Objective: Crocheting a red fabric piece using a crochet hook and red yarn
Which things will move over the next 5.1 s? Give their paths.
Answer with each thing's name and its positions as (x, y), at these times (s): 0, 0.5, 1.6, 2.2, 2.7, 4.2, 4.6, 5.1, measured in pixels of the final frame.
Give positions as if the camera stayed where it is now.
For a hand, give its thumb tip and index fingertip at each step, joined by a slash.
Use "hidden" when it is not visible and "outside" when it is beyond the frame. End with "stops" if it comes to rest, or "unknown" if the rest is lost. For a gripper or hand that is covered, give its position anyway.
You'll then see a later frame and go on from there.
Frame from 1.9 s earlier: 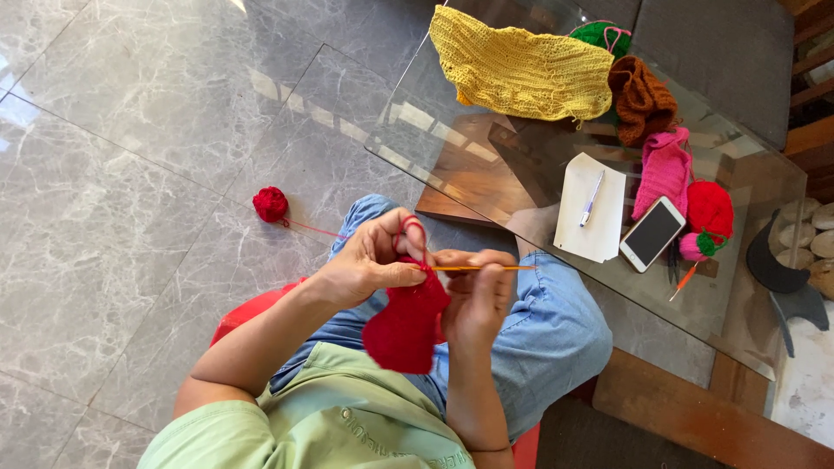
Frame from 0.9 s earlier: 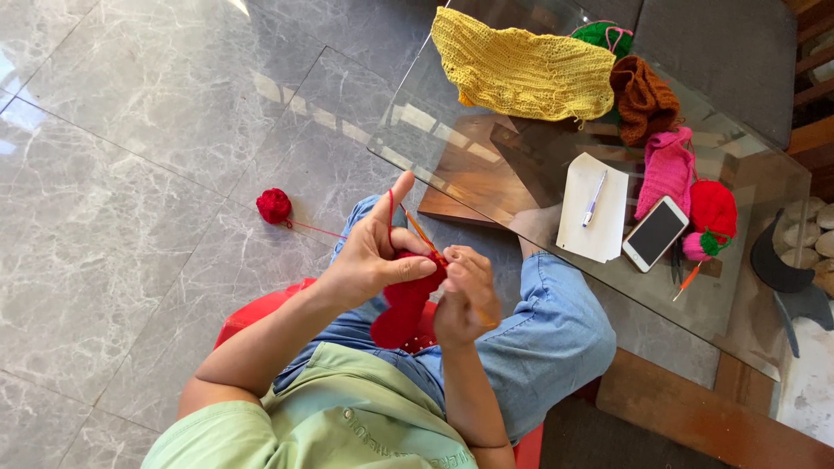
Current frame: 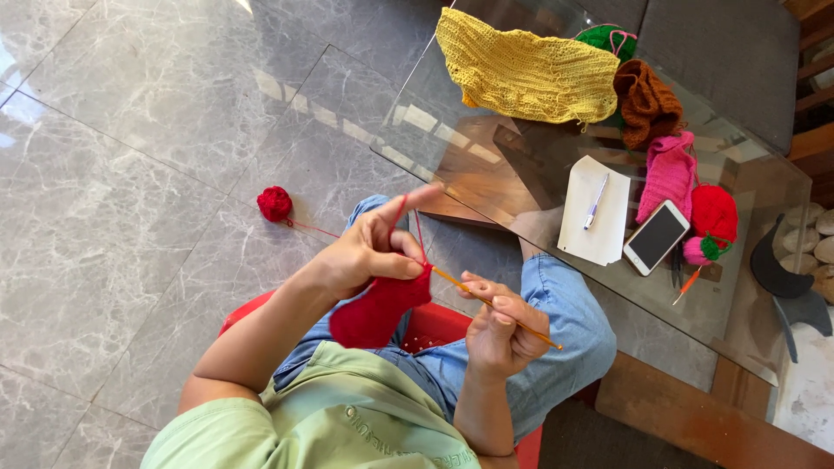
red crocheted fabric piece: (380, 307) (398, 302) (432, 299) (434, 306) (425, 296) (438, 301) (426, 312) (403, 295)
gold crochet hook: (495, 307) (495, 311) (479, 271) (500, 266) (492, 306) (494, 269) (475, 278) (499, 279)
left hand: (419, 271)/(433, 190) (420, 268)/(426, 188) (424, 250)/(444, 203) (438, 265)/(450, 216) (431, 259)/(437, 211) (434, 254)/(451, 226) (450, 282)/(420, 184) (436, 266)/(418, 179)
right hand: (505, 318)/(498, 306) (500, 321)/(494, 309) (496, 275)/(477, 275) (527, 266)/(512, 263) (504, 297)/(496, 301) (522, 271)/(506, 268) (497, 289)/(489, 282) (509, 281)/(498, 276)

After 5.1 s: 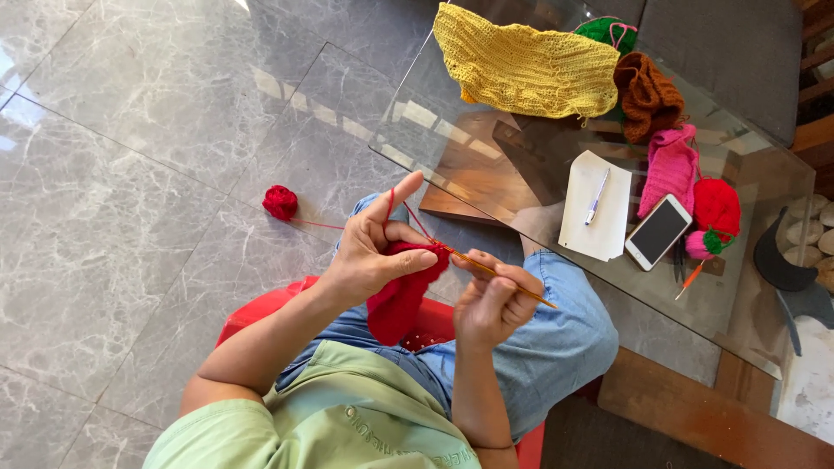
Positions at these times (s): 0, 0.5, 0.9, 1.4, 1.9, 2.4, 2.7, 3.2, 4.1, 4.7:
red crocheted fabric piece: (401, 293) (391, 305) (425, 301) (410, 292) (380, 303) (374, 310) (369, 314) (431, 295) (528, 331) (521, 294)
gold crochet hook: (499, 276) (503, 277) (465, 270) (480, 281) (501, 287) (499, 290) (493, 287) (475, 256) (527, 256) (508, 239)
left hand: (434, 264)/(416, 176) (429, 272)/(440, 203) (445, 274)/(439, 200) (438, 267)/(434, 194) (419, 271)/(441, 218) (415, 290)/(449, 236) (405, 291)/(445, 247) (453, 273)/(464, 227) (492, 257)/(492, 263) (485, 245)/(487, 248)
right hand: (508, 278)/(497, 273) (523, 280)/(511, 278) (475, 276)/(471, 274) (490, 289)/(484, 281) (520, 292)/(508, 288) (518, 295)/(506, 290) (521, 289)/(507, 286) (493, 258)/(479, 259) (584, 357)/(595, 341) (557, 320)/(565, 302)

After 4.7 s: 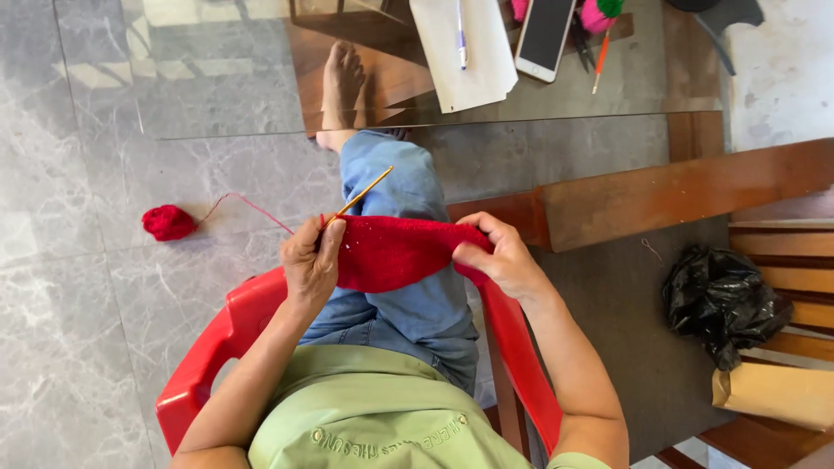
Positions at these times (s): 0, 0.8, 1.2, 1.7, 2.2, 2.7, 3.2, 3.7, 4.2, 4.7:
red crocheted fabric piece: (401, 251) (401, 266) (400, 275) (402, 264) (396, 252) (407, 268) (382, 279) (381, 283) (364, 294) (367, 304)
gold crochet hook: (357, 199) (354, 218) (349, 228) (331, 215) (330, 195) (348, 215) (373, 239) (393, 235) (390, 260) (408, 241)
left hand: (336, 223)/(341, 223) (333, 239)/(337, 238) (330, 248)/(333, 248) (314, 238)/(316, 239) (312, 220)/(313, 225) (321, 234)/(325, 241) (335, 255)/(341, 261) (351, 268)/(325, 211) (358, 275)/(329, 218) (351, 280)/(331, 222)
right hand: (449, 256)/(450, 231) (459, 248)/(459, 226) (447, 261)/(469, 255) (472, 230)/(480, 228) (489, 222)/(493, 225) (505, 235)/(505, 236) (406, 254)/(406, 234) (381, 233)/(378, 232) (382, 260)/(380, 252) (418, 235)/(409, 240)

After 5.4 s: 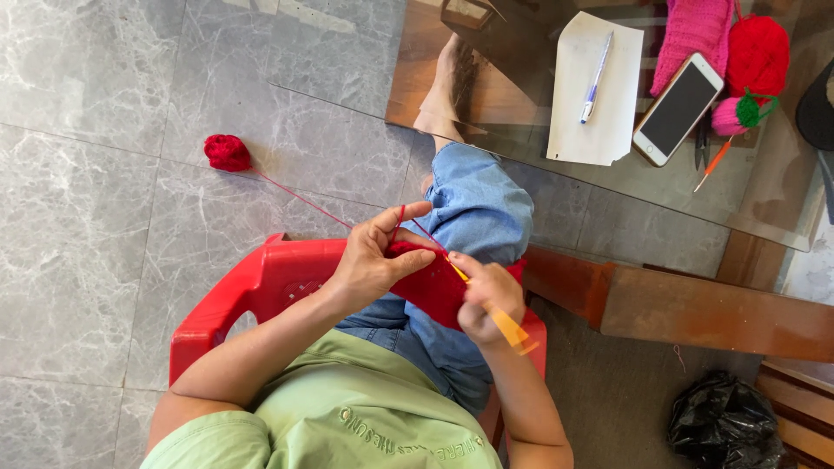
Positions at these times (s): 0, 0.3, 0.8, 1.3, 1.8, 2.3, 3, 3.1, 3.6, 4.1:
red crocheted fabric piece: (437, 287) (430, 282) (438, 288) (437, 304) (453, 302) (452, 310) (455, 300) (454, 303) (446, 318) (453, 294)
gold crochet hook: (485, 300) (456, 266) (510, 266) (475, 280) (521, 288) (526, 278) (518, 308) (526, 309) (522, 276) (485, 307)
left hand: (435, 260)/(430, 206) (432, 254)/(425, 198) (431, 257)/(435, 216) (451, 279)/(450, 208) (452, 283)/(453, 212) (451, 286)/(464, 229) (449, 278)/(445, 198) (448, 280)/(453, 207) (441, 291)/(465, 237) (449, 285)/(453, 215)
right hand: (469, 295)/(452, 266) (444, 270)/(446, 262) (514, 265)/(500, 265) (457, 272)/(461, 265) (520, 287)/(505, 279) (534, 277)/(520, 273) (509, 305)/(500, 292) (526, 309)/(513, 295) (538, 276)/(522, 275) (473, 300)/(476, 295)

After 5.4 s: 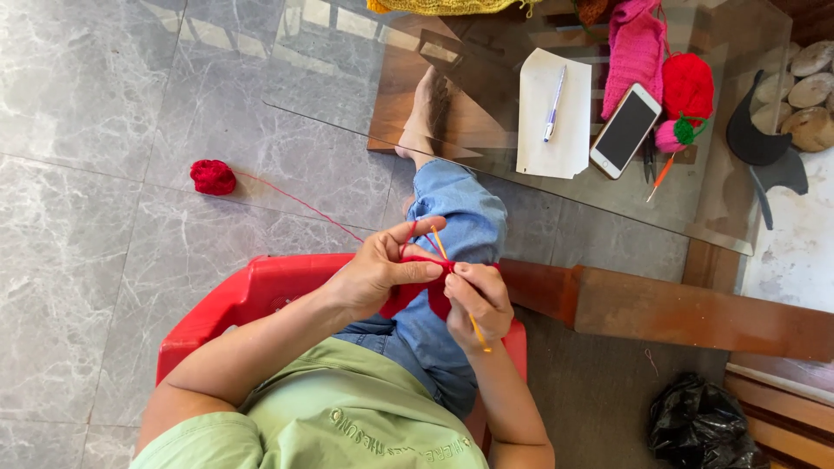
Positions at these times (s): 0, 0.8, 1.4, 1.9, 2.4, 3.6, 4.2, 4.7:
red crocheted fabric piece: (427, 287) (440, 294) (437, 286) (446, 295) (445, 300) (444, 305) (444, 299) (449, 294)
gold crochet hook: (460, 289) (501, 287) (455, 267) (512, 294) (498, 288) (513, 287) (487, 281) (499, 272)
left hand: (440, 273)/(440, 223) (440, 267)/(444, 222) (446, 275)/(429, 194) (443, 277)/(434, 194) (443, 282)/(444, 209) (434, 290)/(453, 227) (443, 292)/(446, 216) (443, 282)/(451, 224)
right hand: (452, 282)/(448, 281) (503, 290)/(494, 284) (455, 282)/(452, 281) (518, 296)/(506, 289) (502, 287)/(497, 286) (519, 291)/(506, 284) (491, 283)/(480, 277) (513, 276)/(498, 272)

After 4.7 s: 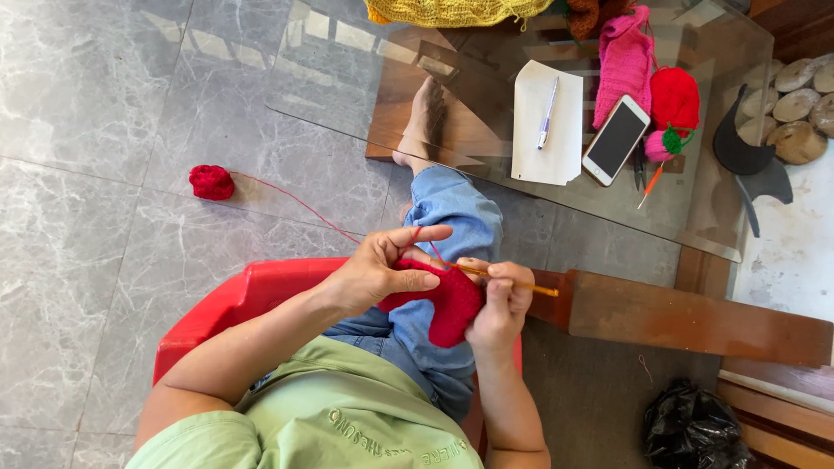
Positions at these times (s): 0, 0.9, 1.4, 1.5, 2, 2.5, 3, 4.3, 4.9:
red crocheted fabric piece: (446, 297) (432, 289) (440, 302) (437, 296) (450, 301) (443, 317) (443, 322) (408, 373) (392, 405)
gold crochet hook: (495, 276) (457, 285) (501, 296) (474, 291) (493, 299) (489, 322) (474, 341) (451, 350) (512, 424)
left hand: (440, 285)/(449, 229) (434, 283)/(438, 224) (437, 277)/(442, 231) (442, 285)/(446, 229) (431, 266)/(410, 177) (395, 246)/(435, 213) (448, 319)/(401, 183) (433, 377)/(430, 233) (411, 383)/(439, 254)
right hand: (508, 280)/(494, 276) (453, 295)/(452, 289) (507, 297)/(498, 291) (471, 290)/(468, 287) (492, 298)/(483, 291) (492, 323)/(482, 315) (476, 352)/(464, 338) (454, 371)/(449, 365) (524, 438)/(505, 415)

